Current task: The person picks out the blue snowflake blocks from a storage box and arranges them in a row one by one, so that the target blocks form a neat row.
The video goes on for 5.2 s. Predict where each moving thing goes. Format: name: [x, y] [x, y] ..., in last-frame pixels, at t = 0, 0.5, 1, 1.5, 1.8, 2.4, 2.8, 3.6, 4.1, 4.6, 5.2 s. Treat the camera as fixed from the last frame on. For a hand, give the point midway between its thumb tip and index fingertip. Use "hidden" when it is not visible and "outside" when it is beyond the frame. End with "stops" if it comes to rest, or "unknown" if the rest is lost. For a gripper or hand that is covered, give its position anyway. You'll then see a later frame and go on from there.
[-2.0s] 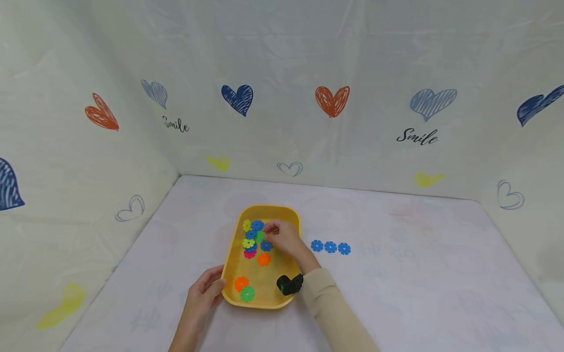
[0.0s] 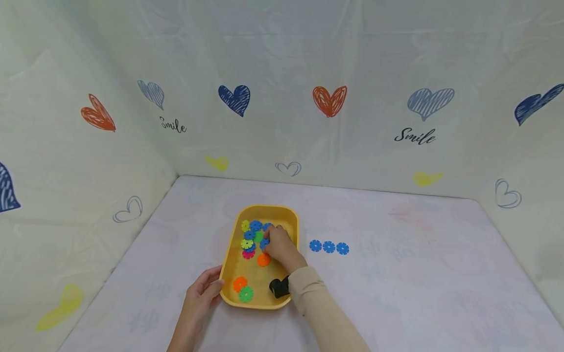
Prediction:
blue snowflake block: [264, 243] [264, 241] [263, 235] [290, 235] [308, 237] [338, 242] [349, 245] [358, 250] stops
right hand: [260, 247] [259, 245] [260, 234] [288, 233] [308, 234] [341, 241] [354, 246] [363, 251] stops

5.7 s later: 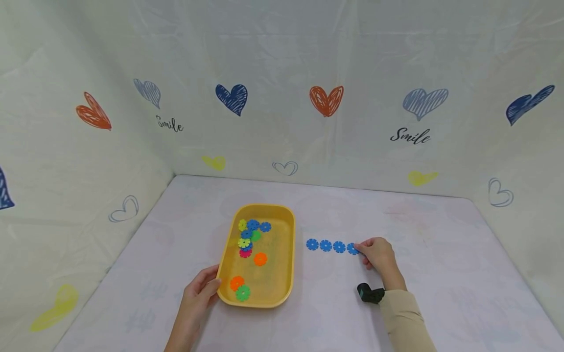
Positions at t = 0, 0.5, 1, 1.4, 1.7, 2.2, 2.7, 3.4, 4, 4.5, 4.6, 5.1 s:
right hand: [357, 252] [358, 250] [358, 249] [344, 243] [322, 239] [274, 238] [251, 246] [244, 248] [241, 251] [239, 252] stops

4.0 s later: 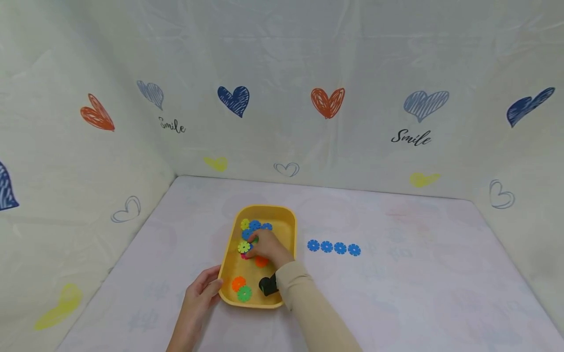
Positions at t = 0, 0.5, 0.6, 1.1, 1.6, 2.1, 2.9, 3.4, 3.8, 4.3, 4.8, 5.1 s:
blue snowflake block: [250, 247] [251, 247] [251, 247] [251, 250] [253, 255] [253, 258] [265, 248] [286, 244] [307, 239] [338, 241] [360, 245] [367, 249]
yellow snowflake block: [244, 246] [244, 248] [244, 249] [244, 251] [245, 262] [243, 269] stops
right hand: [242, 251] [240, 253] [240, 254] [243, 256] [247, 255] [249, 257] [263, 246] [285, 242] [309, 239] [342, 243] [366, 249] [374, 253]

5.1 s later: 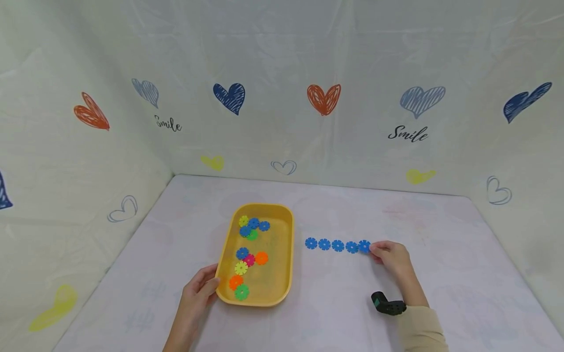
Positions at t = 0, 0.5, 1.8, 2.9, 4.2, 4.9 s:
right hand: [372, 250] [375, 253] [373, 254] [374, 254] [327, 240] [265, 239]

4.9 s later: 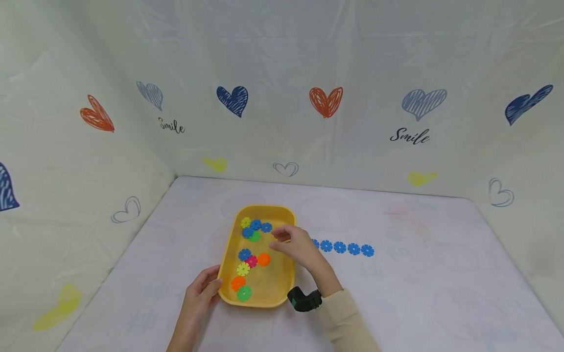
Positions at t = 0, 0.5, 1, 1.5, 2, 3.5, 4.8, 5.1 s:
blue snowflake block: [245, 255] [245, 255] [245, 255] [245, 255] [244, 255] [251, 253] [302, 241] [322, 240]
right hand: [267, 241] [249, 248] [242, 254] [241, 256] [239, 258] [251, 256] [303, 243] [325, 244]

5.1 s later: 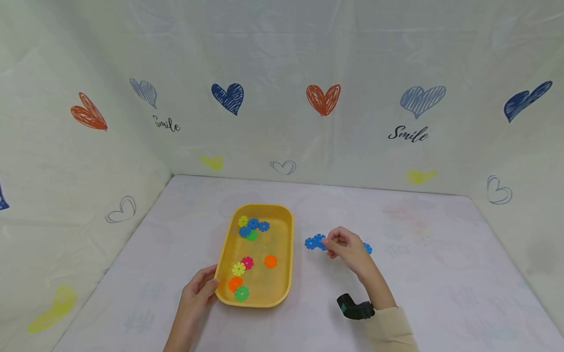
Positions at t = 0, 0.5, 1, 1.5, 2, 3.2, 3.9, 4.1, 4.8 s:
blue snowflake block: [319, 240] [347, 243] [370, 248] [379, 250] [382, 251] [379, 251] [379, 250] [380, 251] hidden
right hand: [323, 243] [353, 246] [376, 251] [384, 253] [387, 255] [386, 255] [386, 255] [388, 253] [355, 232]

